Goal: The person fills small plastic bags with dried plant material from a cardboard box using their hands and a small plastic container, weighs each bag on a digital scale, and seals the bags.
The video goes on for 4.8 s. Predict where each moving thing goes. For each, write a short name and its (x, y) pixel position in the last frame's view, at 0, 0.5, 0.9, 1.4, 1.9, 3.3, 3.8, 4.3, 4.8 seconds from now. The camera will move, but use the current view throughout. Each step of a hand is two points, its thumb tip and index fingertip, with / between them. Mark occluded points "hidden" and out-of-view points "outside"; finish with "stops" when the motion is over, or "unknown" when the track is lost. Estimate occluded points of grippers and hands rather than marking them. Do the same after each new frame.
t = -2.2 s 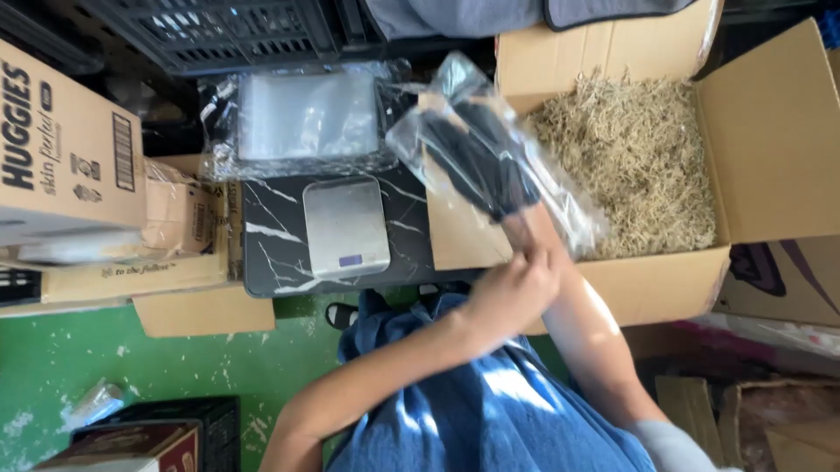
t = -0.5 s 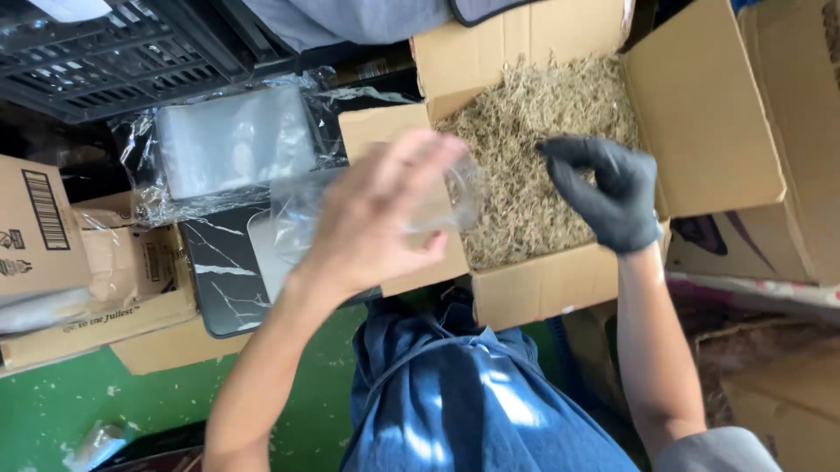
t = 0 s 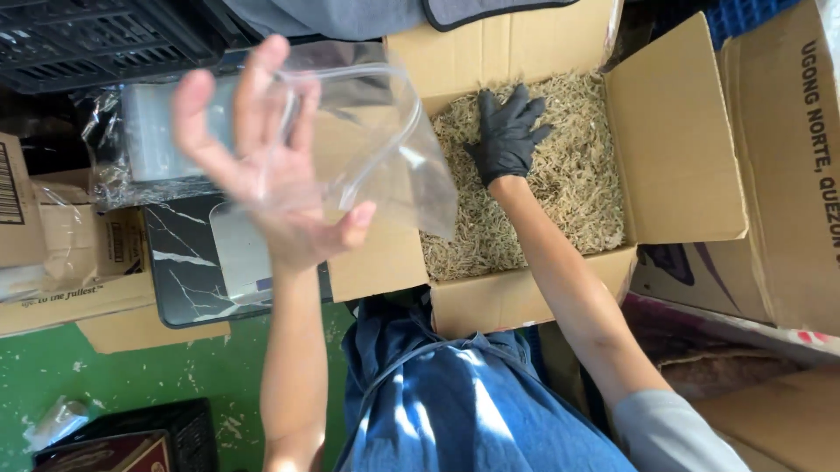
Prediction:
clear plastic zip bag: (354, 144) (435, 140) (484, 137) (495, 157) (511, 157) (497, 145) (500, 143) (497, 151) (496, 150)
handful of dried plant shreds: hidden (532, 115) (638, 108) (585, 112) (596, 120) (544, 123) (534, 118) (523, 134) hidden
left hand: (375, 210)/(204, 94) (450, 166)/(416, 84) (497, 162)/(464, 107) (543, 203)/(540, 123) (537, 194)/(532, 117) (533, 187)/(514, 114) (526, 181)/(494, 107) (531, 183)/(503, 103) (520, 191)/(508, 110)
right hand: (460, 148)/(488, 93) (533, 136)/(555, 93) (655, 124)/(693, 76) (594, 139)/(580, 96) (588, 182)/(617, 59) (549, 131)/(536, 85) (556, 161)/(553, 71) (554, 137)/(519, 106) (522, 153)/(498, 127)

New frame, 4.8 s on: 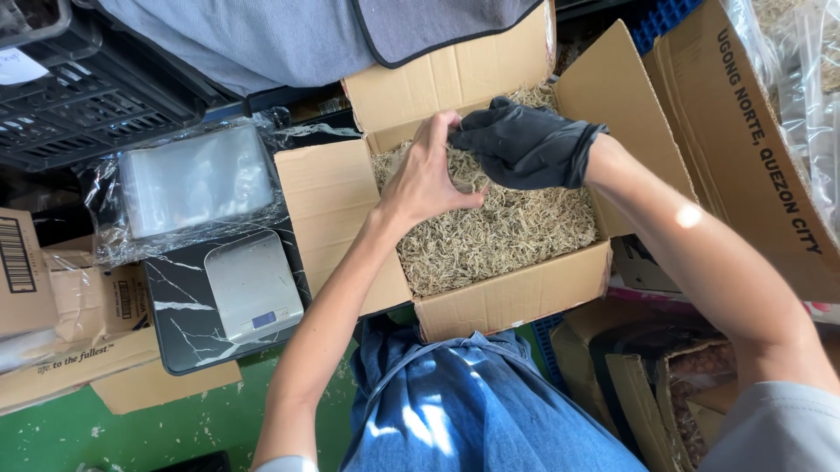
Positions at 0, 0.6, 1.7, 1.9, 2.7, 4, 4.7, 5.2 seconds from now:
clear plastic zip bag: (453, 164) (440, 166) (429, 172) (425, 172) (426, 173) (470, 171) (457, 170) (446, 173)
left hand: (482, 198)/(458, 126) (468, 204)/(432, 160) (467, 196)/(476, 199) (463, 197)/(468, 198) (454, 211)/(455, 206) (486, 213)/(491, 143) (492, 204)/(478, 130) (476, 198)/(471, 144)
right hand: (477, 163)/(452, 142) (481, 159)/(458, 135) (459, 169)/(449, 154) (458, 161)/(447, 154) (445, 165)/(432, 179) (484, 215)/(480, 178) (498, 156)/(474, 86) (479, 140)/(468, 136)

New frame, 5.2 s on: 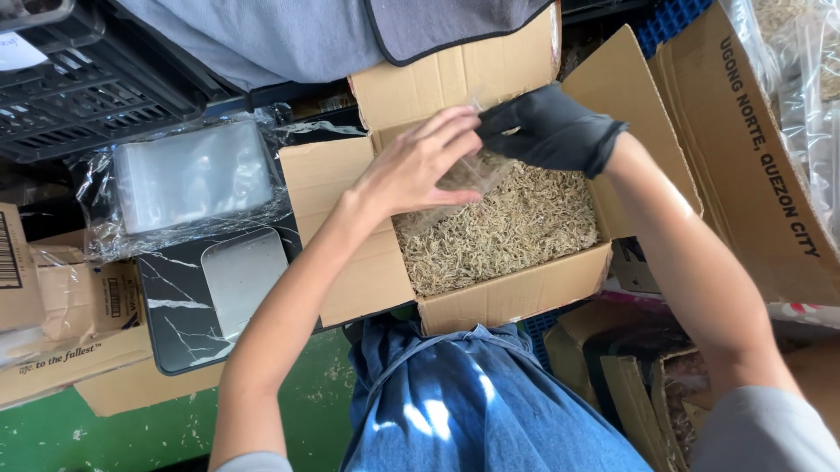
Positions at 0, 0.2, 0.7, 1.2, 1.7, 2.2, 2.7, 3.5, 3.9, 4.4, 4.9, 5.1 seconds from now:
clear plastic zip bag: (453, 173) (448, 165) (439, 164) (464, 174) (446, 181) (440, 184) (432, 186) (436, 163) (437, 160) (448, 176) (432, 180) (431, 188)
handful of dried plant shreds: hidden hidden hidden (565, 108) (476, 132) (481, 130) hidden hidden hidden hidden hidden hidden
left hand: (482, 198)/(478, 145) (443, 163)/(448, 150) (441, 158)/(436, 152) (480, 164)/(490, 149) (446, 165)/(452, 157) (441, 153)/(447, 153) (428, 147)/(441, 154) (413, 150)/(426, 149) (425, 141)/(421, 145) (446, 149)/(452, 149) (427, 153)/(436, 151) (416, 154)/(430, 156)
right hand: (487, 141)/(475, 137) (528, 87)/(511, 75) (479, 175)/(494, 130) (558, 132)/(544, 88) (490, 155)/(456, 109) (480, 142)/(456, 117) (437, 151)/(444, 152) (446, 249)/(431, 206) (511, 179)/(490, 159) (479, 146)/(462, 91) (470, 166)/(447, 144) (440, 158)/(449, 169)

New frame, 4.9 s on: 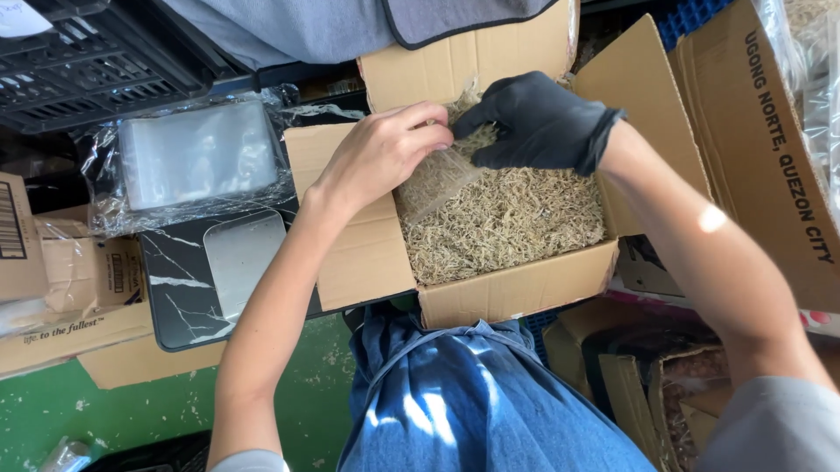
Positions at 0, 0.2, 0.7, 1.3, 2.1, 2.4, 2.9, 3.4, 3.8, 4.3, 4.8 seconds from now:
clear plastic zip bag: (440, 170) (438, 178) (443, 151) (224, 172) (164, 269) (167, 271) (175, 266) stops
left hand: (436, 141)/(446, 140) (425, 142)/(439, 145) (408, 119)/(425, 118) (257, 221)/(114, 145) (222, 303)/(119, 271) (211, 311)/(109, 285) (203, 315)/(105, 298) (385, 294)/(390, 271) (388, 281)/(391, 257) (312, 187)/(350, 173) (229, 252)/(239, 229)
right hand: (479, 157)/(457, 133) (449, 148)/(458, 160) (491, 180)/(445, 121) (158, 167)/(177, 152) (117, 278)/(122, 273) (127, 274)/(125, 271) (146, 255)/(131, 253) (452, 218)/(444, 184) (471, 200)/(466, 188) (309, 194)/(303, 174) (158, 262)/(138, 273)

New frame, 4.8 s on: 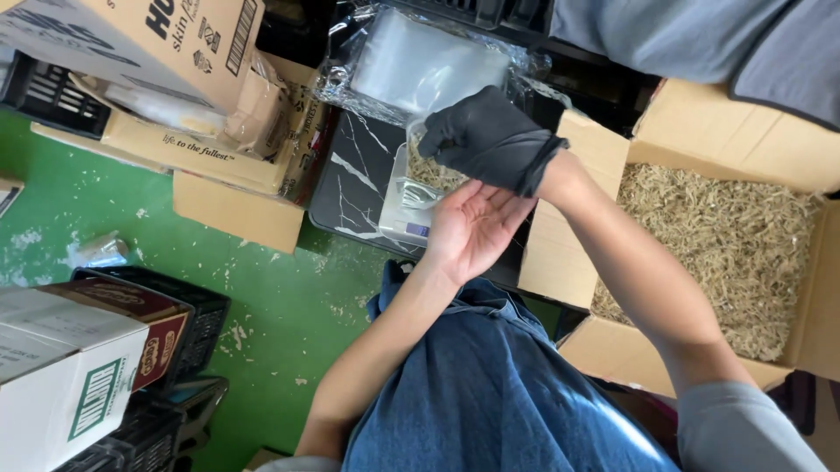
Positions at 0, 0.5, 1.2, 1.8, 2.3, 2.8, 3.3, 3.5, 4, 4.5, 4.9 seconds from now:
left hand: (484, 177)/(510, 163) (533, 196)/(556, 194) (533, 200)/(550, 199) (476, 133)/(482, 113) (467, 136)/(474, 119) (443, 138)/(452, 123) (414, 141)/(429, 131) (415, 139)/(431, 131) (456, 138)/(466, 128) (506, 183)/(520, 178) (487, 174)/(501, 167)
right hand: (436, 152)/(419, 152) (468, 130)/(461, 124) (464, 122)/(470, 129) (624, 239)/(637, 213) (661, 233)/(660, 215) (667, 215)/(674, 204) (460, 163)/(496, 174) (538, 127)/(534, 117) (642, 239)/(630, 232) (619, 242)/(619, 231) (664, 229)/(662, 227)

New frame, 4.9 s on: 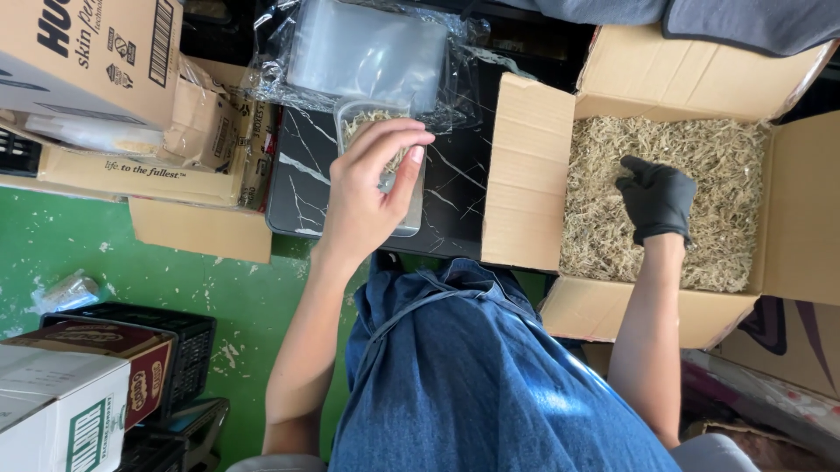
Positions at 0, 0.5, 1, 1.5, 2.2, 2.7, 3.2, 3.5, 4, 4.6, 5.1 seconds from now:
clear plastic zip bag: (373, 134) (373, 134) (373, 134) (373, 134) (373, 139) (367, 148) (352, 178) (352, 186) (352, 186) (313, 248) (274, 327)
left hand: (417, 149)/(432, 139) (342, 133)/(351, 121) (293, 159)/(306, 153) (322, 183)/(329, 172) (351, 176)/(331, 164) (361, 165)/(357, 130) (300, 158)/(323, 138) (270, 150)/(311, 142) (272, 159)/(299, 157) (290, 227)/(296, 232) (260, 294)/(261, 317)
right hand: (622, 179)/(620, 177) (476, 110)/(470, 93) (415, 85)/(423, 107) (465, 85)/(442, 78) (395, 200)/(389, 165) (409, 179)/(412, 170) (471, 50)/(428, 21) (426, 85)/(408, 73) (407, 109)/(397, 117) (318, 190)/(320, 195) (251, 273)/(267, 288)

